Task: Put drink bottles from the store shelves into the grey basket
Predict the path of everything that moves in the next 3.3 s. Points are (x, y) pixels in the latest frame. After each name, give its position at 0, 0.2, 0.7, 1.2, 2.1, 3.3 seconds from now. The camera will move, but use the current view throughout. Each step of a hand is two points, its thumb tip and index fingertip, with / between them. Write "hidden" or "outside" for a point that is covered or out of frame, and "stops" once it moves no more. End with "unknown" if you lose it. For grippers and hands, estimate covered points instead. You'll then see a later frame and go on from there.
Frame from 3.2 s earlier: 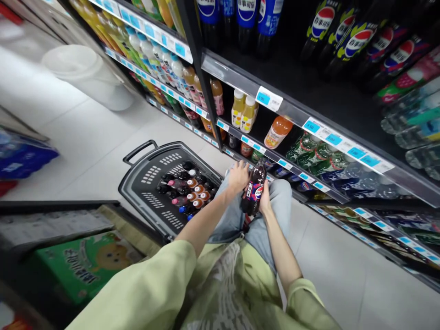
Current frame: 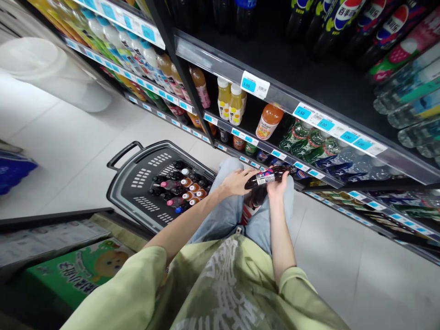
left hand: (252, 189)/(260, 173) (251, 191)/(259, 174) (252, 190)/(259, 173) (250, 193)/(260, 175) (251, 191)/(259, 171) (260, 200)/(262, 175)

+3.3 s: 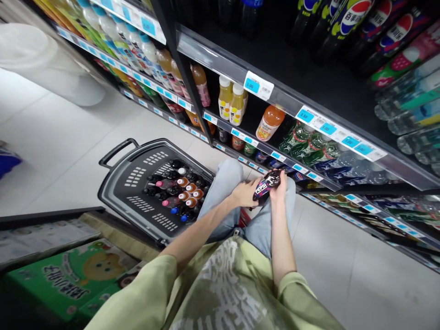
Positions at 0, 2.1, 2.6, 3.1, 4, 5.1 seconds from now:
dark Pepsi bottle with pink label: (267, 185) hidden (147, 176) (158, 168) (168, 175) hidden
right hand: (283, 170)/(280, 171) (241, 179)/(237, 180) (241, 177)/(239, 178) (242, 172)/(243, 176) (243, 170)/(245, 174) (251, 175)/(252, 175)

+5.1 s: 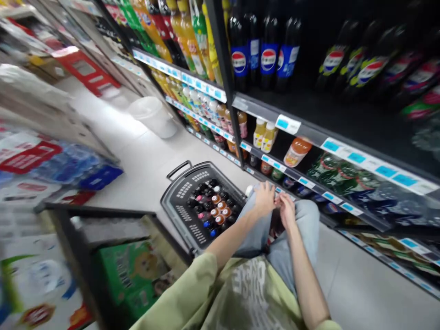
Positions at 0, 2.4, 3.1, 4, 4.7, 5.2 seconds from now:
dark Pepsi bottle with lime-green label: (368, 71) (376, 79) (304, 196) (292, 202) stops
left hand: (274, 201)/(273, 186) (264, 180)/(263, 179) (269, 180)/(267, 181) (281, 197)/(276, 189) (281, 213)/(283, 198) (278, 208)/(284, 193)
right hand: (279, 195)/(280, 196) (367, 67)/(399, 64) (316, 184)/(320, 172) (298, 190)/(302, 193) (316, 189)/(306, 188) (322, 192)/(312, 189)

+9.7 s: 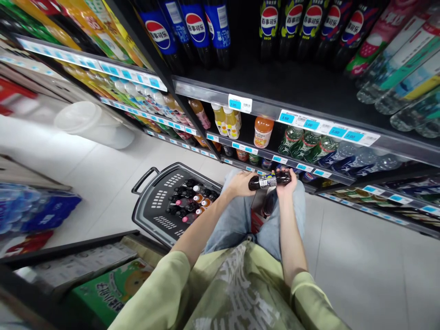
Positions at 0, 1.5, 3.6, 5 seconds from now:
dark Pepsi bottle with lime-green label: (269, 181) (269, 179) (269, 181) (192, 240)
left hand: (254, 190)/(258, 177) (253, 187)/(257, 175) (256, 194)/(257, 178) (203, 260)/(197, 233)
right hand: (291, 168)/(288, 172) (290, 168)/(288, 172) (292, 168)/(287, 173) (185, 253)/(182, 224)

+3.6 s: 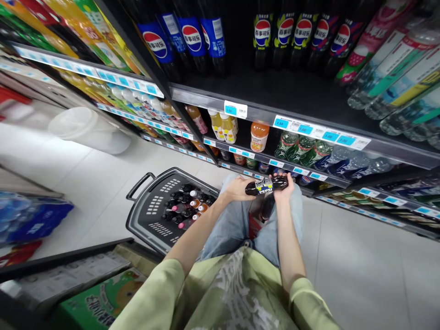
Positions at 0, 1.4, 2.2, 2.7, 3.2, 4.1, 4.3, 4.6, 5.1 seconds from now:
dark Pepsi bottle with lime-green label: (266, 185) (187, 248) (140, 230) (155, 198) (165, 194) (174, 198) (175, 197) (176, 195) hidden
left hand: (253, 198)/(254, 182) (197, 269)/(192, 240) (147, 224)/(139, 231) (153, 189)/(149, 192) (165, 187)/(160, 187) (176, 192)/(172, 193) unknown
right hand: (288, 172)/(284, 177) (179, 261)/(177, 231) (210, 230)/(208, 224) (209, 226)/(207, 228) (208, 225)/(206, 228) (205, 222)/(204, 226) (204, 222)/(205, 226) (204, 221)/(204, 225) (216, 219)/(217, 222)

